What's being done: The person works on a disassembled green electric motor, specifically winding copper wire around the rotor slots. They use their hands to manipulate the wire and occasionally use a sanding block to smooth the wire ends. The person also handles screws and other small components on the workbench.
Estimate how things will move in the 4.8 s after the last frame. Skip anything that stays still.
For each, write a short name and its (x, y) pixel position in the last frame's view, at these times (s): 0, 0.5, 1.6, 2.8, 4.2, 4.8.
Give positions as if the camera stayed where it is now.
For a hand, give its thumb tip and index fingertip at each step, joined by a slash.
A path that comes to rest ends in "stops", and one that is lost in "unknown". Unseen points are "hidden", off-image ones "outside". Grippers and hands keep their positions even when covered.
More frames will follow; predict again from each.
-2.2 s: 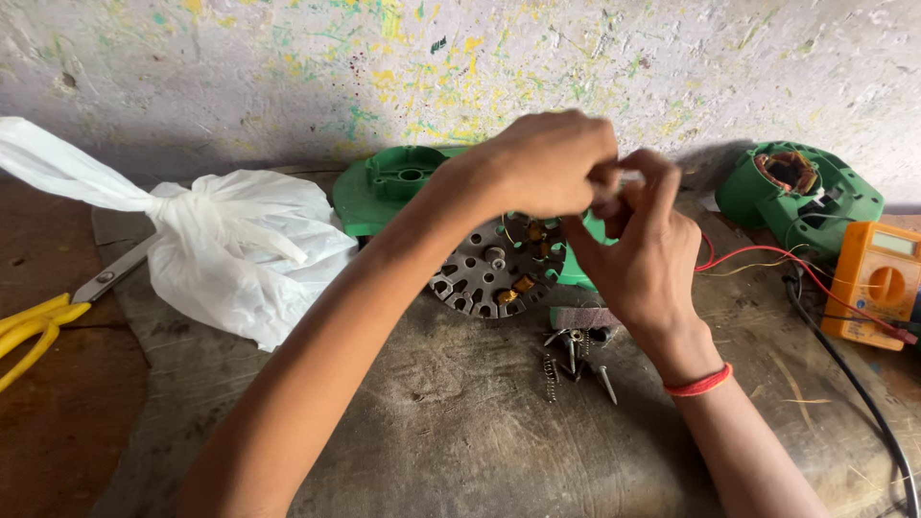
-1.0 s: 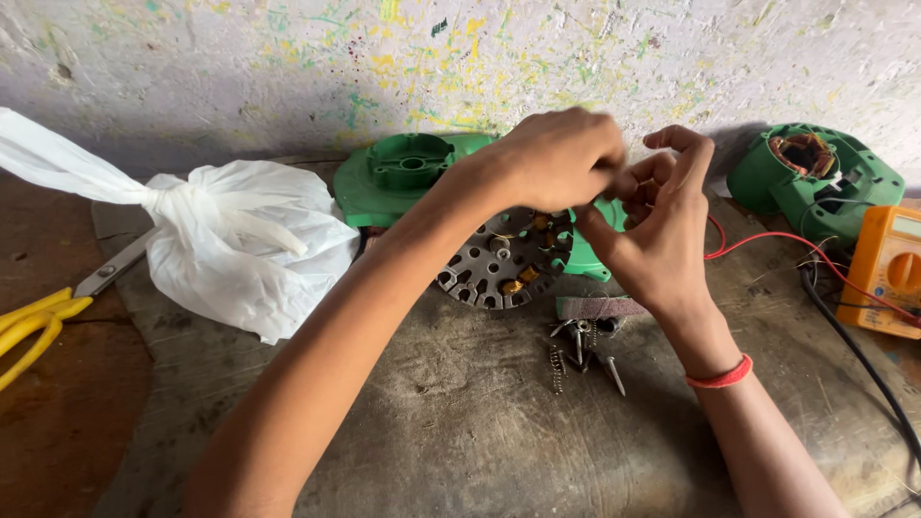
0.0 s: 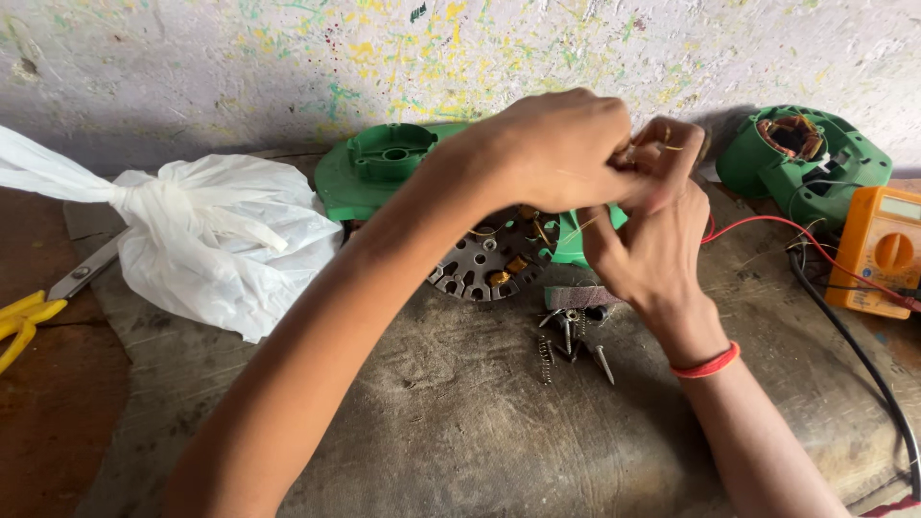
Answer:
bundle of thin copper wire: (648, 148) hidden hidden (571, 56) (520, 16) (676, 177)
left hand: (639, 204)/(583, 187) outside/(583, 36) outside/(596, 46) (617, 9)/(631, 50) outside/(587, 37) (660, 166)/(608, 189)
right hand: (590, 196)/(648, 147) (614, 182)/(627, 172) (604, 189)/(620, 179) (579, 210)/(582, 198) (629, 179)/(629, 171) (652, 159)/(663, 170)

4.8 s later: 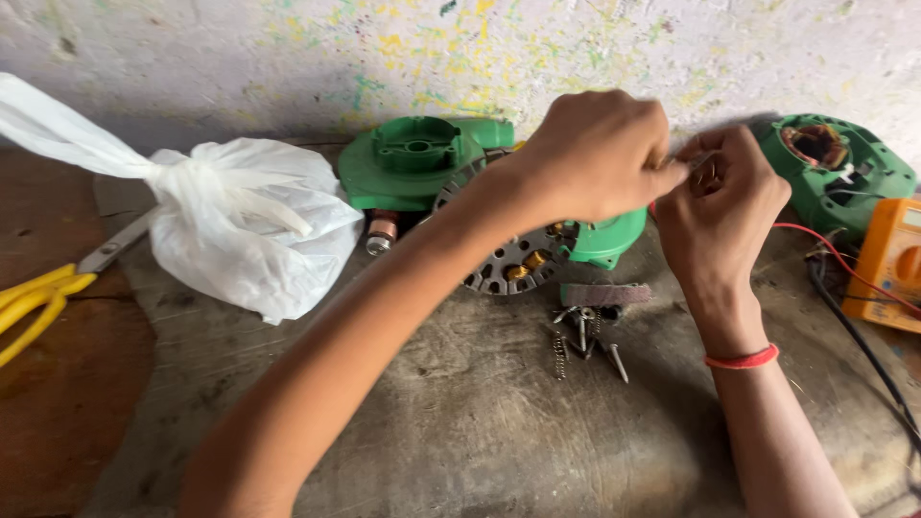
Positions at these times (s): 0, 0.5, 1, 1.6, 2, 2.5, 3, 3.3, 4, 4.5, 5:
bundle of thin copper wire: (704, 174) (613, 37) (683, 154) (675, 58) hidden hidden hidden (573, 73) (634, 122) (654, 141) (674, 161)
left hand: (689, 162)/(632, 184) (664, 24)/(647, 38) (678, 150)/(644, 167) (697, 88)/(685, 84) (680, 63)/(642, 94) (721, 63)/(659, 102) (686, 46)/(640, 104) (663, 119)/(610, 160) (683, 148)/(613, 181) (711, 159)/(684, 166) unknown
right hand: (680, 155)/(690, 166) (608, 209)/(607, 196) (688, 163)/(692, 161) (636, 183)/(654, 187) (669, 161)/(675, 171) (627, 174)/(645, 177) (625, 182)/(638, 176) (674, 161)/(683, 182) (758, 156)/(754, 157) (674, 161)/(732, 132) (648, 174)/(675, 152)

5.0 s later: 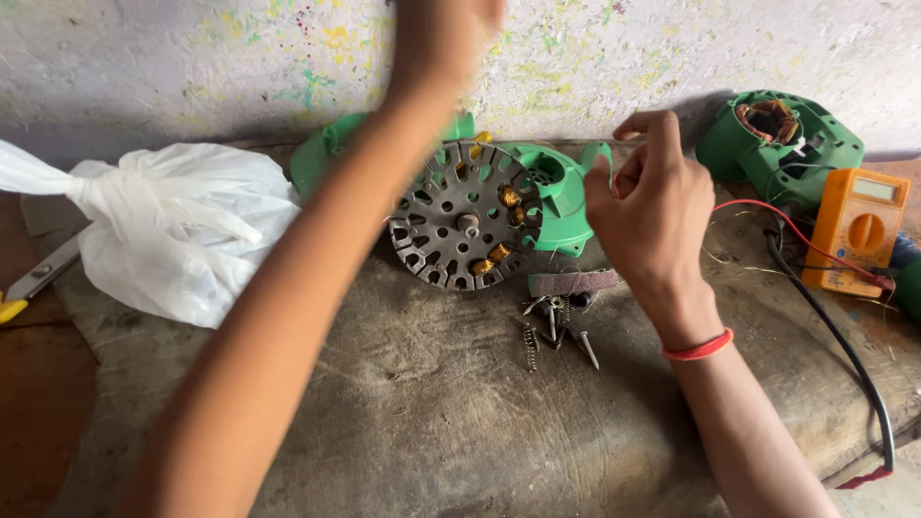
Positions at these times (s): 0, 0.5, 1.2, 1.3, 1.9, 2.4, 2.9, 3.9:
bundle of thin copper wire: (632, 147) (653, 165) (619, 100) (619, 89) (620, 37) (619, 55) hidden hidden
right hand: (609, 161)/(633, 138) (625, 160)/(685, 98) (619, 150)/(610, 147) (627, 150)/(623, 144) (734, 247)/(737, 206) (728, 223)/(731, 217) outside/(618, 38) (611, 118)/(606, 165)

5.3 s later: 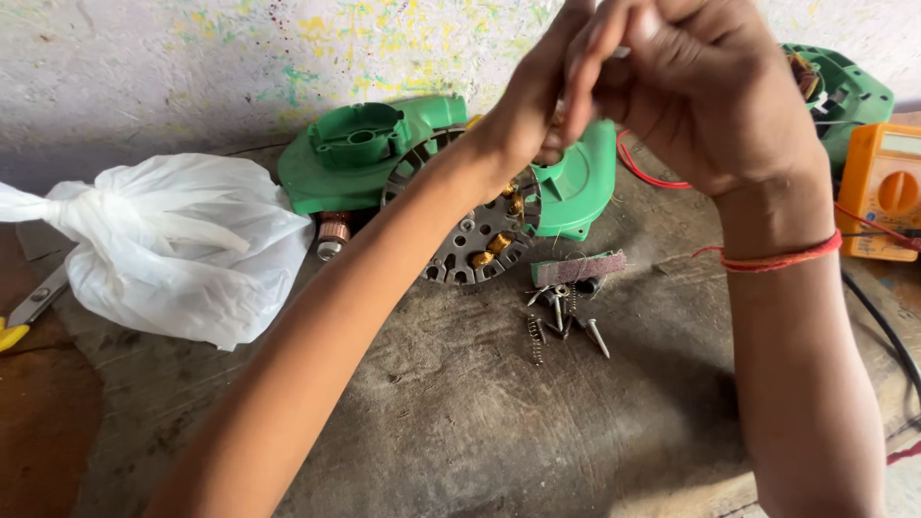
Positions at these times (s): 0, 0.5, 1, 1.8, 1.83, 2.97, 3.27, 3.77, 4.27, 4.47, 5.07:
bundle of thin copper wire: hidden hidden hidden (594, 86) (588, 80) (692, 13) (643, 87) (674, 45) (701, 54) (659, 116) hidden
left hand: (565, 26)/(553, 97) outside/(551, 42) outside/(462, 16) (617, 14)/(628, 63) (619, 16)/(624, 67) outside (656, 67)/(639, 49) outside outside/(568, 9) (654, 2)/(675, 42) (586, 14)/(570, 23)
right hand: (649, 14)/(605, 63) outside (724, 150)/(637, 102) outside outside outside/(758, 9) (654, 22)/(591, 44) outside/(689, 32) (662, 7)/(634, 46) (676, 20)/(667, 24) (672, 120)/outside

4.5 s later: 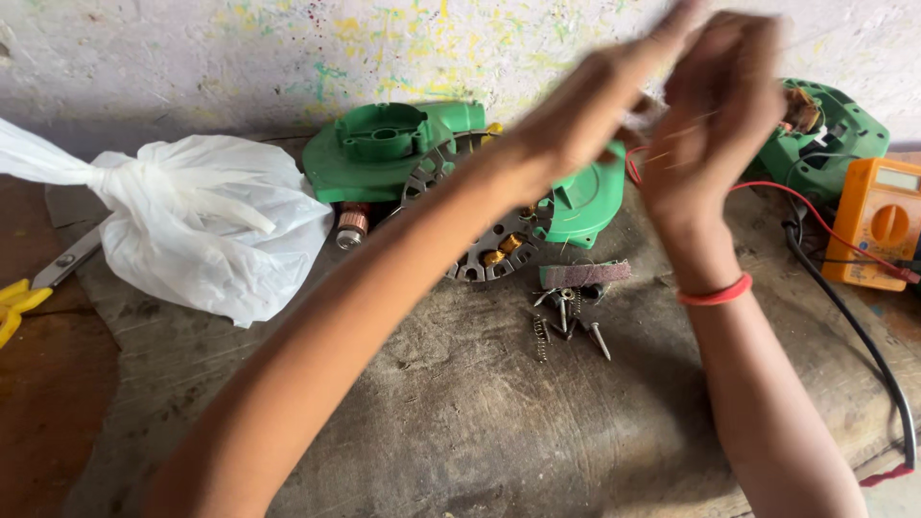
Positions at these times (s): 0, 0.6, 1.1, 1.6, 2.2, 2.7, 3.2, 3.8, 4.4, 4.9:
bundle of thin copper wire: (676, 129) hidden hidden hidden hidden hidden (685, 114) (698, 104) hidden hidden
left hand: (680, 27)/(695, 64) (617, 33)/(600, 41) (627, 7)/(577, 73) (656, 3)/(645, 90) (618, 65)/(626, 25) outside/(541, 26) outside/(549, 1) (622, 95)/(643, 57) (621, 118)/(639, 42) (636, 70)/(677, 109)
right hand: (698, 44)/(689, 47) (691, 129)/(760, 4) (766, 38)/(745, 119) (637, 90)/(640, 81) (654, 64)/(582, 39) (690, 75)/(676, 99) (700, 77)/(673, 133) (719, 49)/(683, 115) (631, 64)/(604, 132) (702, 53)/(660, 72)

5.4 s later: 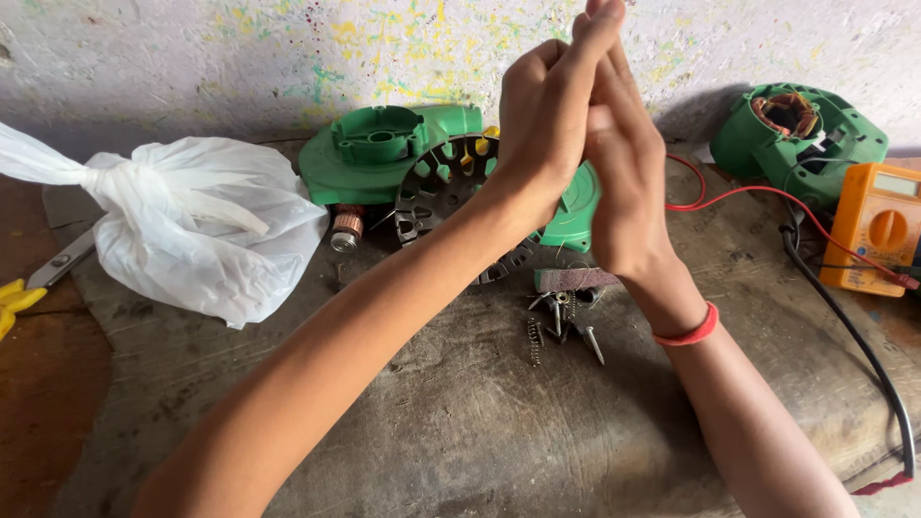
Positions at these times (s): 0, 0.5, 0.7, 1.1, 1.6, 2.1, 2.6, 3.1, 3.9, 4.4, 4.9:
bundle of thin copper wire: hidden hidden hidden hidden hidden hidden hidden (617, 109) (608, 97) (656, 90) hidden
left hand: (609, 22)/(594, 88) (592, 23)/(581, 30) (604, 47)/(588, 75) (600, 14)/(611, 67) (580, 12)/(577, 111) (662, 28)/(619, 123) (622, 64)/(643, 76) (624, 108)/(618, 133) (602, 78)/(614, 57) (619, 96)/(637, 78) (640, 77)/(614, 99)
right hand: (597, 118)/(598, 27) (565, 131)/(555, 97) (585, 125)/(578, 104) (587, 118)/(579, 65) (566, 142)/(586, 102) (630, 108)/(614, 91) (625, 110)/(623, 39) (602, 131)/(628, 81) (614, 103)/(621, 77) (645, 90)/(654, 67) (665, 46)/(646, 128)

